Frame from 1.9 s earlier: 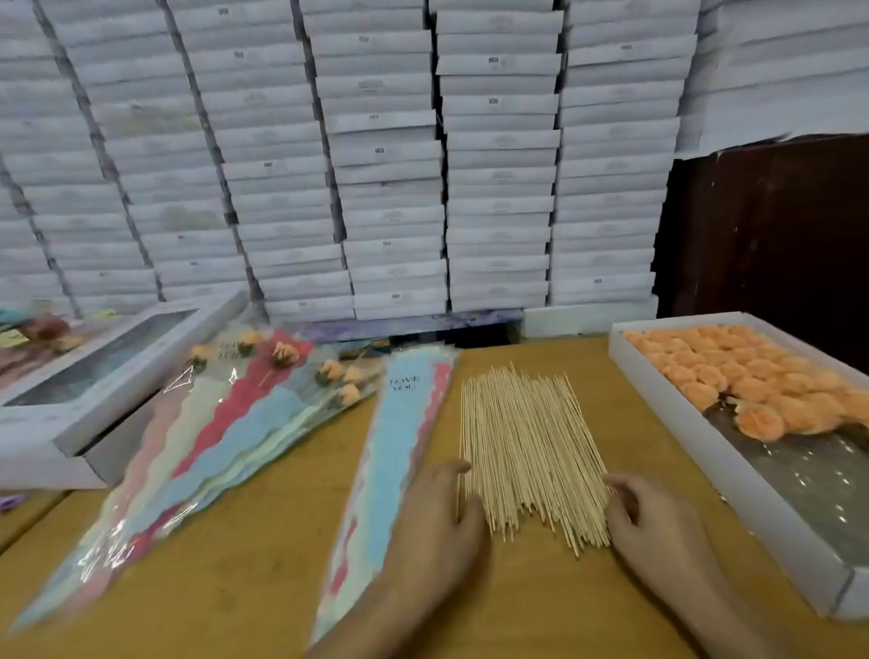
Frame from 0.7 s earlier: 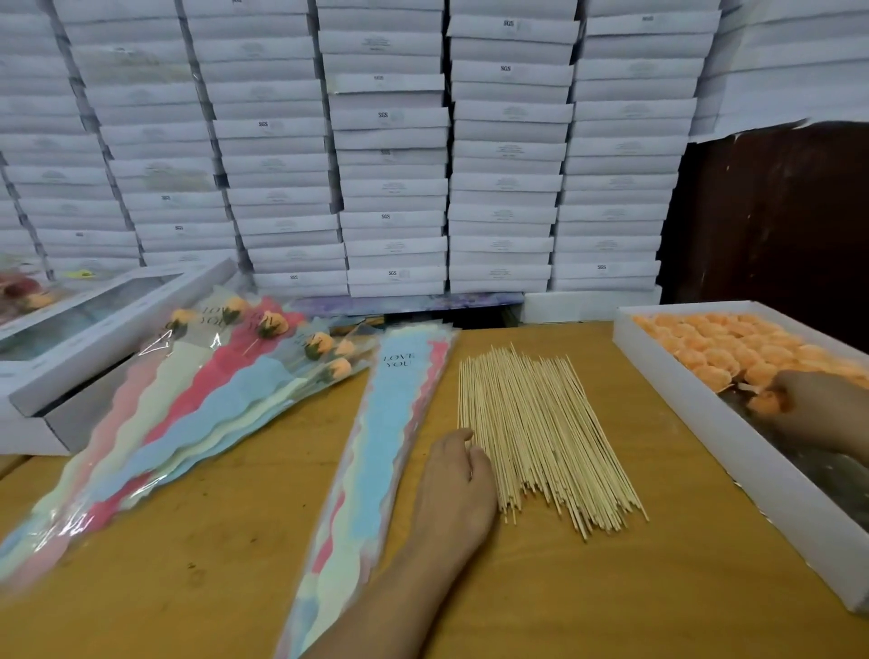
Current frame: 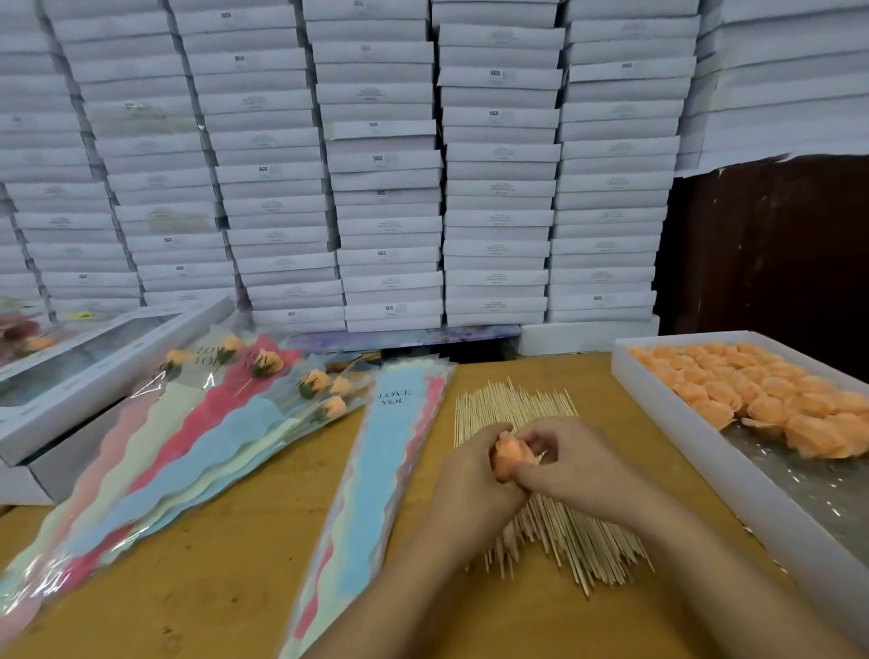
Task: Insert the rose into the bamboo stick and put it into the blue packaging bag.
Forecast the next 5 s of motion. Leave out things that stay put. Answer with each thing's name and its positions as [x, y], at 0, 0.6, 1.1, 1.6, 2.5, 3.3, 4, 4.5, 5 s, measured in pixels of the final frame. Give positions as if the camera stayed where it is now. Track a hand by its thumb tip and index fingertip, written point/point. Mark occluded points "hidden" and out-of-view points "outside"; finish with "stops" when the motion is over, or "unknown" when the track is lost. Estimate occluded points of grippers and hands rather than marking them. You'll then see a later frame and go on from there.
orange rose head: [511, 455] [451, 454] [450, 438] [447, 432] [433, 418] [397, 423] stops
thin bamboo stick: hidden hidden hidden [577, 446] [593, 482] [592, 461] [592, 462] [591, 466] [587, 471]
left hand: [529, 477]/[514, 415] [477, 461]/[460, 464] [469, 441]/[470, 454] [465, 433]/[471, 438] [447, 419]/[457, 418] [408, 417]/[421, 420] [411, 418]/[424, 422] stops
right hand: [504, 471]/[500, 461] [549, 467]/[572, 488] [569, 462]/[597, 480] [582, 454]/[579, 481] [535, 464]/[513, 448] [572, 455]/[547, 443] [571, 456]/[543, 443] [565, 460]/[540, 449] [547, 468]/[547, 475]

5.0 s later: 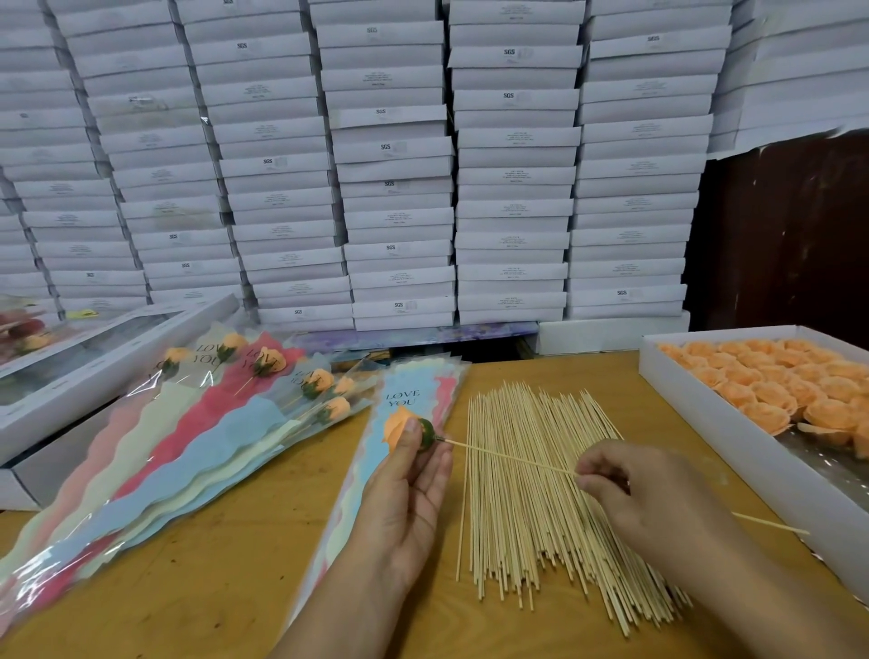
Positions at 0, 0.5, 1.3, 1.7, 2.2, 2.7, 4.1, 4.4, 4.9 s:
orange rose head: [406, 431] [409, 432] [411, 421] [454, 360] [526, 304] [524, 316] [529, 304] [524, 314] [510, 339]
thin bamboo stick: [622, 485] [622, 483] [574, 512] [567, 506] [597, 491] [597, 499] [599, 495] [599, 500] [581, 510]
blue LOVE YOU packaging bag: [365, 482] [365, 482] [365, 482] [365, 482] [370, 489] [377, 499] [331, 508] [341, 517] [536, 579]
left hand: [422, 426]/[434, 428] [423, 428]/[438, 431] [423, 413]/[439, 426] [404, 399]/[414, 423] [373, 466]/[331, 449] [367, 492]/[357, 496] [307, 464]/[304, 482] [354, 467]/[354, 473] [516, 579]/[508, 574]
right hand: [572, 479]/[574, 489] [566, 477]/[569, 482] [561, 507]/[571, 544] [568, 536]/[559, 540] [586, 482]/[566, 474] [581, 482]/[562, 472] [580, 478]/[562, 467] [579, 479]/[561, 468] [565, 501]/[544, 490]

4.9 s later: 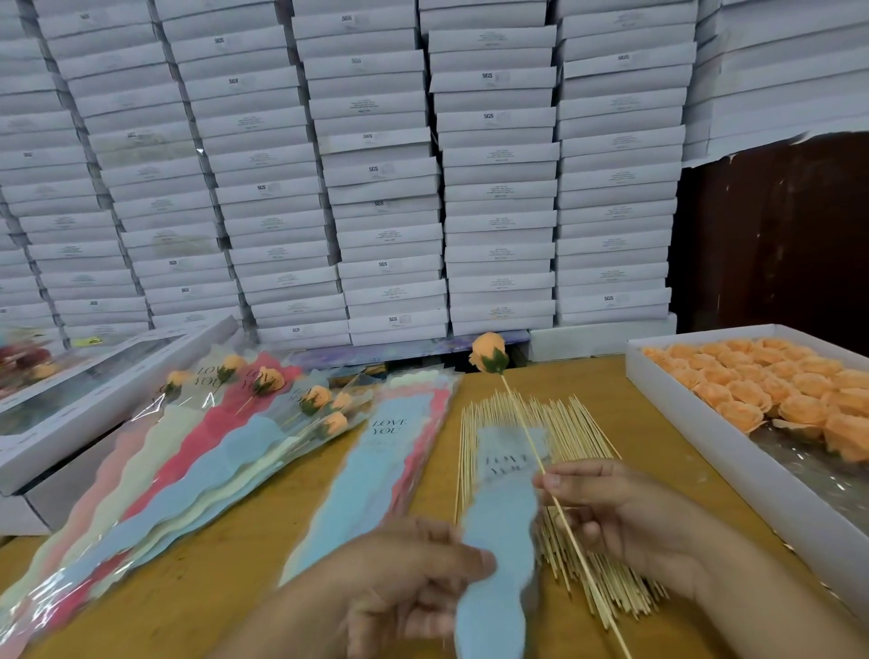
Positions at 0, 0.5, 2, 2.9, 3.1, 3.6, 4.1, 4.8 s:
orange rose head: [489, 352] [446, 361] [597, 277] [571, 270] [578, 289] [589, 248] [617, 172] [525, 232]
thin bamboo stick: [559, 511] [535, 513] [561, 465] [540, 436] [545, 441] [559, 414] [564, 351] [515, 408]
blue LOVE YOU packaging bag: [497, 571] [488, 574] [504, 589] [480, 584] [472, 584] [464, 592] [458, 581] [466, 567]
left hand: [499, 578]/[492, 574] [458, 455]/[481, 480] [520, 514]/[528, 528] [501, 500]/[519, 519] [500, 511]/[503, 517] [515, 534]/[491, 505] [510, 537]/[491, 506] [494, 494]/[502, 499]
right hand: [543, 503]/[526, 493] [526, 542]/[517, 531] [557, 439]/[553, 428] [522, 470]/[515, 469] [532, 463]/[524, 461] [545, 441]/[537, 432] [552, 372]/[542, 365] [501, 444]/[493, 437]

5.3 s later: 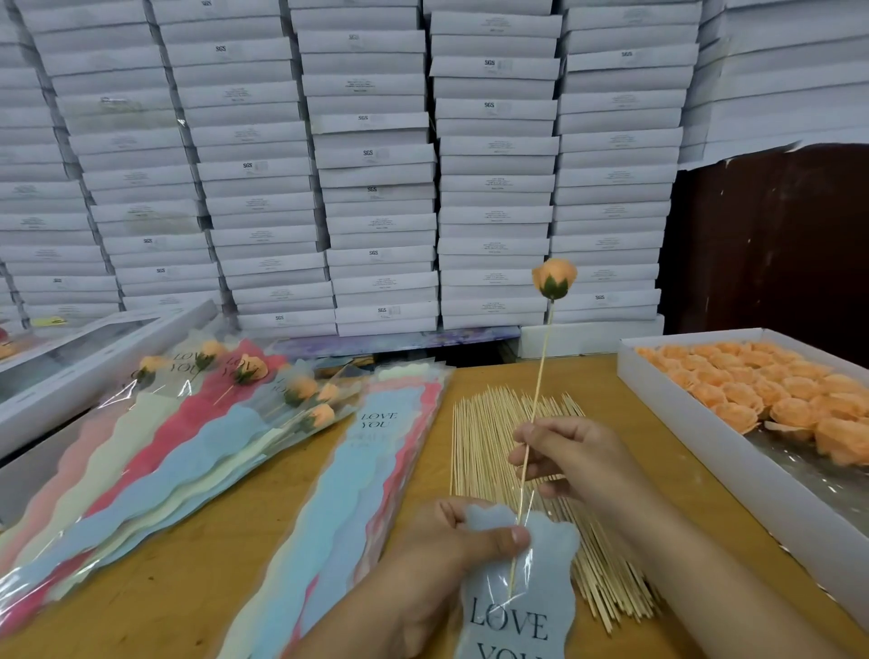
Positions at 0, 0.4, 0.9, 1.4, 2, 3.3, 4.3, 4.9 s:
orange rose head: [554, 279] [523, 304] [520, 351] [509, 392] [524, 443] [496, 488] [472, 548] [491, 440]
thin bamboo stick: [528, 448] [520, 487] [518, 520] [510, 568] [517, 609] [501, 611] [479, 640] [522, 539]
blue LOVE YOU packaging bag: [519, 598] [521, 595] [517, 601] [511, 600] [519, 609] [502, 604] [481, 599] [530, 580]
left hand: [530, 550]/[520, 536] [531, 548]/[530, 536] [530, 555]/[528, 540] [528, 543]/[521, 532] [537, 561]/[518, 538] [515, 514]/[514, 522] [443, 454]/[459, 456] [467, 458]/[474, 459]
right hand: [518, 428]/[508, 438] [505, 431]/[493, 435] [503, 437]/[491, 451] [494, 448]/[483, 461] [524, 416]/[529, 383] [500, 466]/[487, 451] [493, 437]/[499, 397] [491, 486]/[486, 475]

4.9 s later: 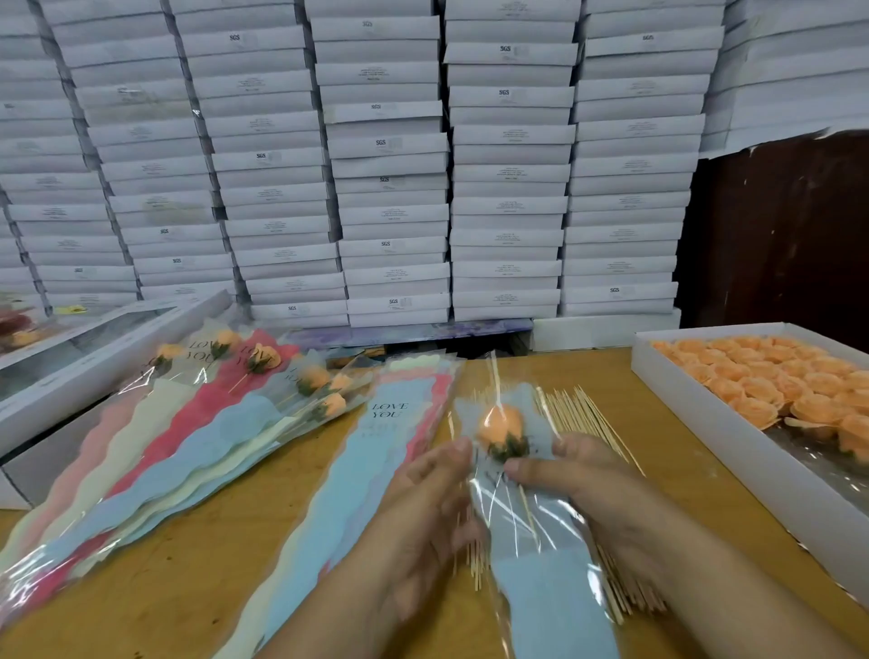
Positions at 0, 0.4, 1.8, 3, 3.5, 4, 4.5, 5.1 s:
orange rose head: [502, 431] [522, 386] [487, 252] [320, 371] stops
thin bamboo stick: [532, 530] [524, 460] hidden hidden hidden hidden hidden hidden
blue LOVE YOU packaging bag: [540, 571] [521, 544] [385, 463] [231, 472] stops
orange rose head: [756, 412] [756, 412] [756, 412] [756, 412] [756, 412] [756, 412] [755, 412] [511, 468]
left hand: [478, 448]/[485, 450] [533, 527]/[538, 523] [410, 436]/[423, 435] [352, 443]/[343, 419] [503, 511]/[493, 472] [500, 511]/[498, 475] [499, 510]/[497, 476] [513, 496]/[500, 462]
right hand: [502, 477]/[497, 465] [522, 434]/[515, 441] [573, 397]/[551, 406] [573, 416]/[554, 406] [574, 426]/[557, 413] [761, 370]/[721, 351] [749, 418]/[752, 424] [513, 460]/[521, 475]

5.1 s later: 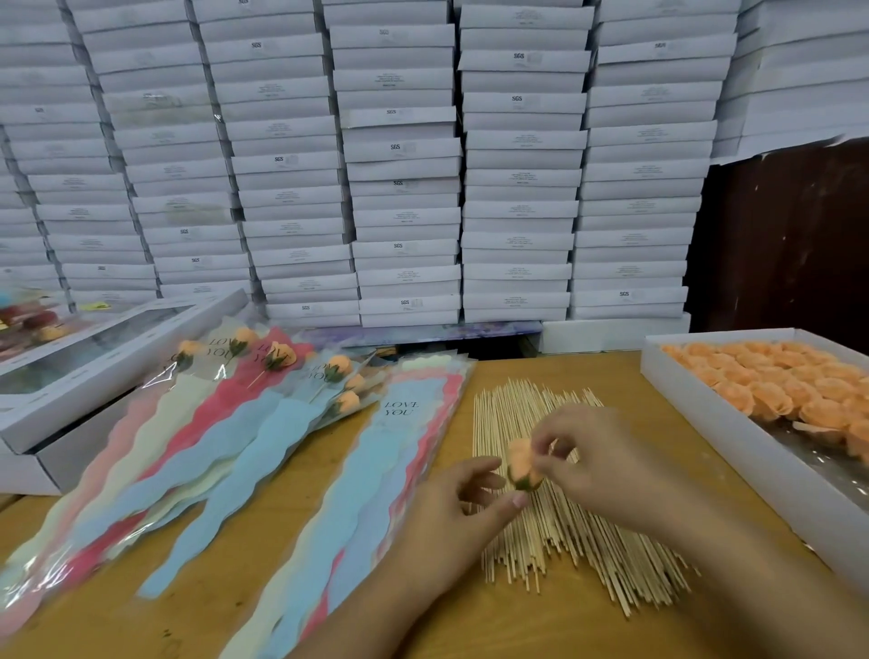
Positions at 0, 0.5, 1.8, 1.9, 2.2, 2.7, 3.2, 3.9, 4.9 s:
orange rose head: [524, 463] [470, 449] [405, 418] [388, 413] [360, 409] [360, 407] [362, 408] [362, 411] [365, 414]
thin bamboo stick: hidden hidden [603, 465] [586, 448] [569, 474] [560, 477] [561, 479] [557, 478] [556, 485]
left hand: [524, 491]/[511, 459] [490, 454]/[484, 467] [425, 423]/[437, 425] [407, 416]/[423, 415] [381, 409]/[397, 411] [376, 407]/[391, 410] [377, 408]/[391, 411] [379, 413]/[390, 415] [386, 417]/[397, 419]
right hand: [525, 457]/[533, 470] [543, 416]/[534, 419] [576, 444]/[558, 438] [576, 443]/[557, 437] [551, 462]/[547, 481] [550, 466]/[557, 493] [551, 468]/[555, 494] [544, 474]/[553, 488] [543, 479]/[539, 504]

